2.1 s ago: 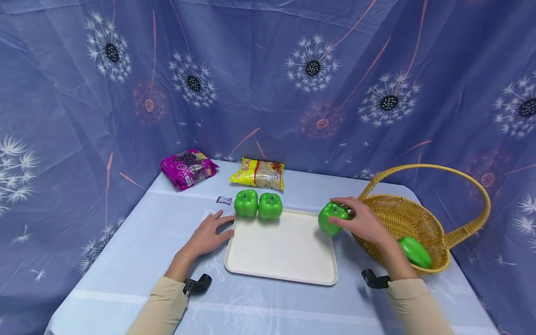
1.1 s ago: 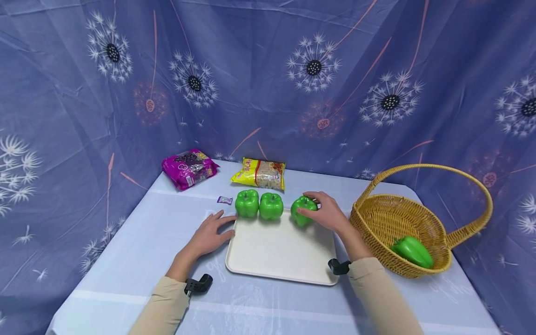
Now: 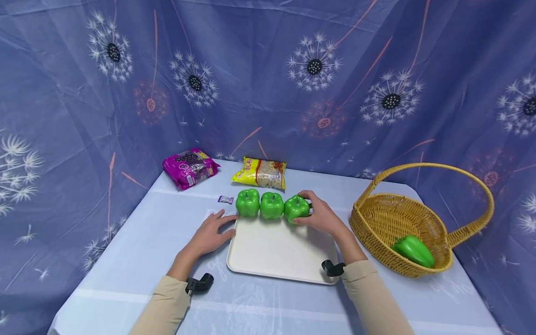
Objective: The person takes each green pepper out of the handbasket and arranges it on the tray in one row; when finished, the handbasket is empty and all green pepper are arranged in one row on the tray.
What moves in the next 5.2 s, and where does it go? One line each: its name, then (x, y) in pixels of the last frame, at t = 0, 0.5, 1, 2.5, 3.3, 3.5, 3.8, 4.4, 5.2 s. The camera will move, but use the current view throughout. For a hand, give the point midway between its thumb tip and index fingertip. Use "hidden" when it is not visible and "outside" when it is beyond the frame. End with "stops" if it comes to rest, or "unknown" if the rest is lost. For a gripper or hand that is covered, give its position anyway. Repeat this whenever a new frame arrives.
right hand: (296, 208) (296, 208) (296, 207) (298, 204) (314, 198) (323, 199) (339, 202) (383, 213) (404, 231)

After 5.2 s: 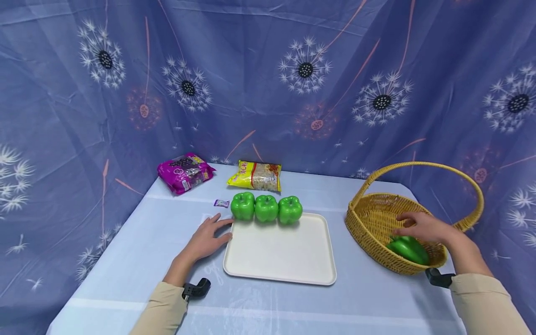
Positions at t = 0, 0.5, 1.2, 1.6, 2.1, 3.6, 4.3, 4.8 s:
green bell pepper: (409, 250) (409, 250) (409, 249) (408, 247) (399, 237) (393, 224) stops
right hand: (398, 229) (395, 232) (395, 242) (395, 239) (389, 227) (391, 214) stops

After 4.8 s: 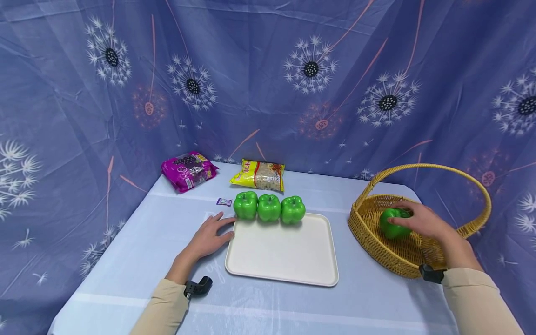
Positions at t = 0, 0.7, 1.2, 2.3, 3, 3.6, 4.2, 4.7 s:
green bell pepper: (395, 223) (397, 215) (391, 214) (350, 214) (331, 213) (322, 216) (321, 213) (319, 212)
right hand: (393, 213) (397, 204) (389, 204) (346, 206) (327, 205) (316, 210) stops

